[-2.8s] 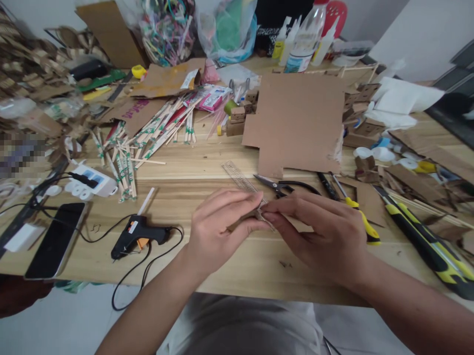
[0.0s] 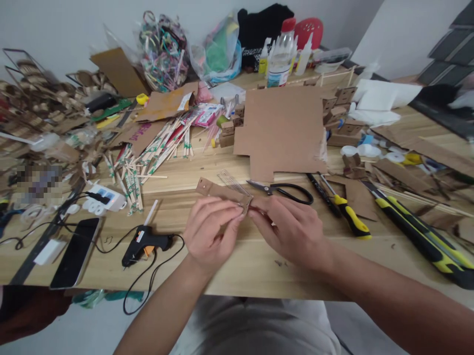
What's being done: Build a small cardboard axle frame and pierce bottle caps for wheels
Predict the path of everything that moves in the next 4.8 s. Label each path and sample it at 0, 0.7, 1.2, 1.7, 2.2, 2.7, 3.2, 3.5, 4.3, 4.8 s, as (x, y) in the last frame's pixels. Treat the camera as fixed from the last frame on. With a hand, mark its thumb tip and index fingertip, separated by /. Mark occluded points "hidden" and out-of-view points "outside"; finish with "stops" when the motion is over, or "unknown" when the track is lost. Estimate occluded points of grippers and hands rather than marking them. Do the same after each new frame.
thin pink plastic straw: hidden hidden hidden (247, 283) (206, 266) (209, 283) (228, 286) (224, 283) (222, 284) (246, 241)
folded cardboard strip with holes: (223, 193) (226, 191) (225, 191) (253, 197) (252, 214) (252, 223) (254, 218) (254, 218) (253, 221) (257, 215)
left hand: (240, 207)/(243, 214) (235, 210)/(240, 215) (235, 211)/(242, 217) (251, 220)/(248, 225) (253, 224)/(245, 229) (254, 224)/(241, 228) (251, 225)/(244, 226) (250, 223)/(242, 225) (249, 218)/(242, 222) (248, 226)/(245, 229)
right hand: (251, 205)/(247, 214) (239, 210)/(251, 236) (245, 214)/(259, 240) (254, 207)/(250, 214) (255, 220)/(256, 235) (257, 218)/(254, 235) (254, 219)/(255, 231) (251, 216)/(251, 230) (255, 214)/(249, 230) (256, 190)/(252, 189)

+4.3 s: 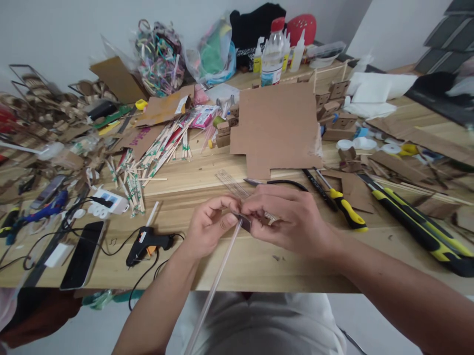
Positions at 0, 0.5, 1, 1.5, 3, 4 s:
thin pink plastic straw: (218, 277) (241, 237) (254, 226) (261, 225) (242, 205) (243, 205)
folded cardboard strip with holes: (247, 217) (251, 211) (243, 192) (243, 195) (245, 214) (241, 200)
left hand: (242, 214)/(238, 219) (241, 222)/(240, 225) (243, 218)/(253, 227) (253, 223)/(266, 231) (231, 197)/(243, 180) (234, 203)/(243, 182)
right hand: (249, 210)/(244, 226) (249, 188)/(246, 187) (245, 192)/(245, 198) (242, 189)/(249, 205) (238, 207)/(248, 222) (243, 201)/(242, 210)

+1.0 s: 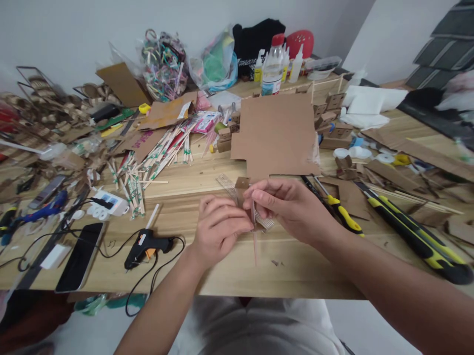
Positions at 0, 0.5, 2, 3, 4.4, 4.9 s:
thin pink plastic straw: (254, 230) (261, 229) (242, 209) (243, 209) (231, 198) (235, 208)
folded cardboard strip with holes: (244, 196) (244, 199) (245, 218) (241, 204) (213, 203) (217, 206)
left hand: (243, 222)/(252, 231) (252, 227)/(265, 235) (232, 201)/(244, 185) (235, 207)/(244, 186) (230, 205)/(226, 181) (243, 217)/(236, 191)
right hand: (246, 196)/(245, 202) (243, 193)/(249, 209) (238, 211)/(248, 226) (243, 205)/(242, 214) (242, 208)/(248, 224) (241, 216)/(246, 234)

